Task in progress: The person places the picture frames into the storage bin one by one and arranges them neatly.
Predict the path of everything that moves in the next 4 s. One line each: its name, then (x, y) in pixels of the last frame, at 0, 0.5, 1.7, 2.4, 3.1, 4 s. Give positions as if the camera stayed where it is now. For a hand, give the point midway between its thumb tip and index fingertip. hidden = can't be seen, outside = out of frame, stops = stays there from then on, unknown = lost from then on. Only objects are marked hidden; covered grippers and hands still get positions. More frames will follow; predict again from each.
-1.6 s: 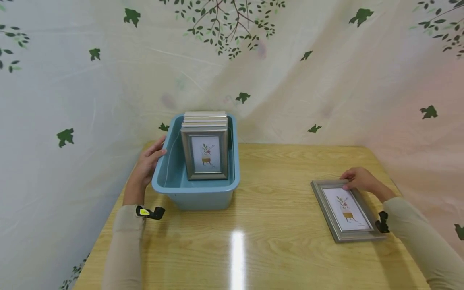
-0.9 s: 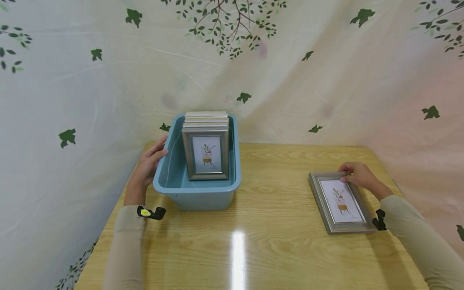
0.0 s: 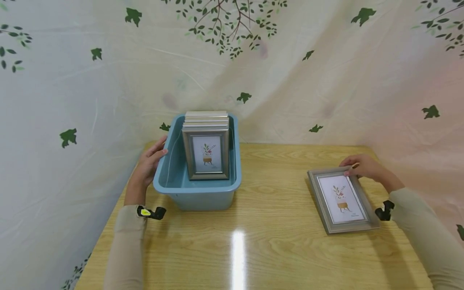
silver picture frame with plant print: (341, 199) (340, 198) (318, 186) (309, 180) (300, 172) (294, 160)
right hand: (342, 171) (342, 166) (331, 156) (325, 151) (318, 145) (314, 131)

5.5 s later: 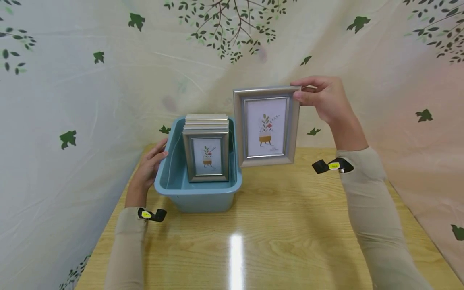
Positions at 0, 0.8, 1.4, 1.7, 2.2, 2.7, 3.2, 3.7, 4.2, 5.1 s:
silver picture frame with plant print: (266, 126) (227, 124) (208, 128) (206, 133) (208, 138) (208, 143) (209, 150) (210, 157) (210, 162) (210, 162)
right hand: (292, 89) (256, 89) (235, 98) (231, 104) (232, 111) (230, 118) (230, 126) (230, 135) (230, 141) (228, 142)

